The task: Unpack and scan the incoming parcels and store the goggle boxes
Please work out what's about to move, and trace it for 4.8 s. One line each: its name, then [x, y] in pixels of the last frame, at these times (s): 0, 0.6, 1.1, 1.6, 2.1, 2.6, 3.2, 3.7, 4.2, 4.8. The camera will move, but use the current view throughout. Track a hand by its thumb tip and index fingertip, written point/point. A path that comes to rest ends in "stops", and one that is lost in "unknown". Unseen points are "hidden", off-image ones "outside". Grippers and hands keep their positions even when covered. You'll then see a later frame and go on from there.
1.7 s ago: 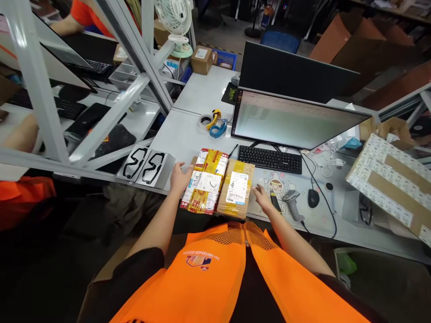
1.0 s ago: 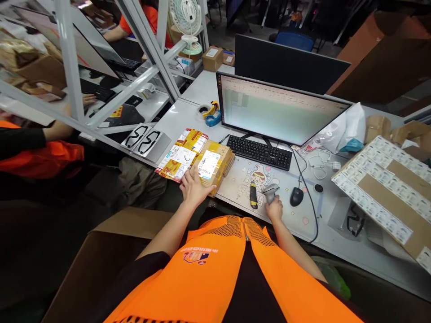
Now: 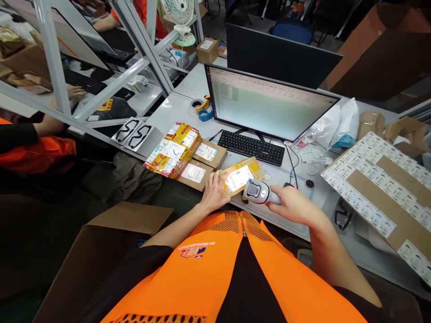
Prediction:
brown parcel with yellow tape: [240, 177] [233, 179] [230, 182] [230, 181] [224, 190] [236, 186] [241, 188] [243, 188] [240, 190] [245, 189]
gray barcode scanner: [259, 193] [272, 176] [272, 184] stops
yellow and black utility knife: [245, 198] [245, 198] [245, 198] [245, 198] [245, 192] [263, 190] [245, 192] [271, 179] [242, 181] [260, 186]
left hand: [227, 196]/[228, 173] [227, 197]/[219, 178] [226, 199]/[216, 182] [227, 202]/[216, 182] [214, 200]/[209, 187] [220, 190]/[223, 183] [230, 207]/[223, 181] [229, 205]/[225, 182] [227, 203]/[225, 191] [225, 198]/[227, 196]
right hand: [269, 205]/[270, 201] [270, 186]/[276, 181] [271, 174]/[278, 168] [260, 161]/[264, 159] [246, 181]/[248, 178] [263, 183]/[259, 181] [243, 192]/[247, 190] [270, 181]/[275, 180] [242, 183]/[246, 184] [256, 188]/[262, 187]

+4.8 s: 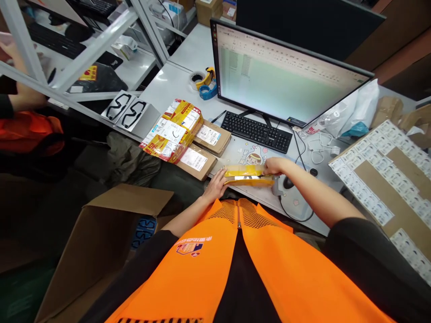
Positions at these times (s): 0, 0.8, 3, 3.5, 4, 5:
yellow and black utility knife: [264, 174] [249, 156] hidden [257, 158] stops
white goggle box: [248, 179] [248, 179] hidden [286, 225] [252, 177] [240, 161]
right hand: [260, 176]/[266, 175] [247, 159]/[245, 154] unknown

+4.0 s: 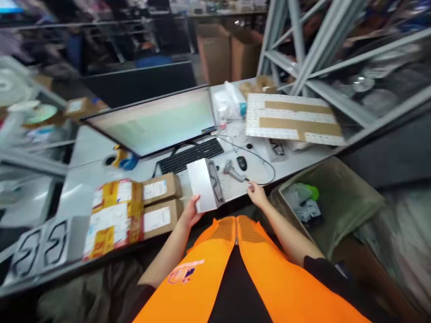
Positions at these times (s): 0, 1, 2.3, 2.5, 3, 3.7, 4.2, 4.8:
red and white parcel with yellow tape: [113, 217] [113, 217] [113, 217] [113, 217] [113, 217] [113, 217] [112, 219] [193, 194]
gray barcode scanner: [233, 170] [231, 171] [230, 175] [234, 174] [235, 174] [229, 173] [230, 173] [224, 174]
white goggle box: [205, 185] [191, 184] outside outside outside outside stops
left hand: [202, 193]/[210, 190] [185, 189]/[199, 185] [24, 267]/outside outside [28, 264]/outside [35, 244]/[3, 250] [135, 219]/[96, 226] [197, 224]/[179, 206]

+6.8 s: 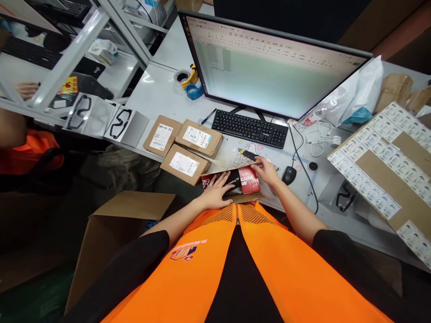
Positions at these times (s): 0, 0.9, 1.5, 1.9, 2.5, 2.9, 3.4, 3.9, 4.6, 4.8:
gray barcode scanner: [274, 179] [274, 179] [274, 179] [274, 179] [269, 173] [256, 186] [243, 185] [269, 169] stops
black zippered goggle case: [232, 182] [233, 189] hidden hidden hidden hidden hidden [226, 194] [232, 184] [231, 187]
left hand: [230, 200]/[235, 186] [233, 190]/[233, 180] [210, 192]/[206, 178] [213, 187]/[205, 174] [214, 186]/[205, 172] [214, 185]/[206, 171] [214, 186]/[206, 172] [212, 188]/[210, 199] [227, 197]/[232, 180] [226, 197]/[228, 178]
right hand: [251, 166]/[253, 159] [255, 184]/[253, 173] [259, 184]/[256, 176] [262, 180]/[260, 175] [268, 179]/[276, 173] [259, 196]/[263, 188] [248, 197]/[249, 186] [267, 176]/[272, 168] [264, 149]/[267, 142] [262, 147]/[264, 143]

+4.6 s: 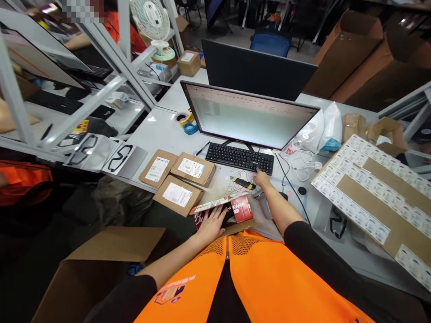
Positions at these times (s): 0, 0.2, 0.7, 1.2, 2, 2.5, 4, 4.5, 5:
red and white parcel with yellow tape: [224, 213] [224, 211] [224, 213] [221, 212] [238, 205] outside hidden hidden hidden
black zippered goggle case: [226, 214] [225, 217] [225, 222] [223, 219] [241, 208] [233, 150] hidden hidden hidden
left hand: [221, 228]/[227, 209] [220, 228]/[223, 207] [217, 228]/[224, 207] [215, 230]/[219, 209] [225, 220]/[244, 195] [220, 184]/[230, 145] unknown
right hand: [255, 176]/[258, 169] [253, 174]/[255, 170] [236, 192]/[232, 188] [247, 170]/[248, 171] [272, 191]/[272, 202] outside unknown

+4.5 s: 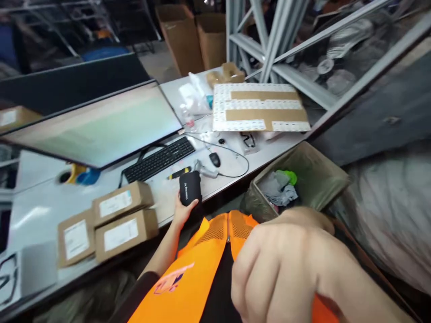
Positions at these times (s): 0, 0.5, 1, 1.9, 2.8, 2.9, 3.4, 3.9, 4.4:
black zippered goggle case: hidden hidden [159, 190] [154, 195] [144, 198] [145, 200] [142, 196] [118, 194] [157, 202]

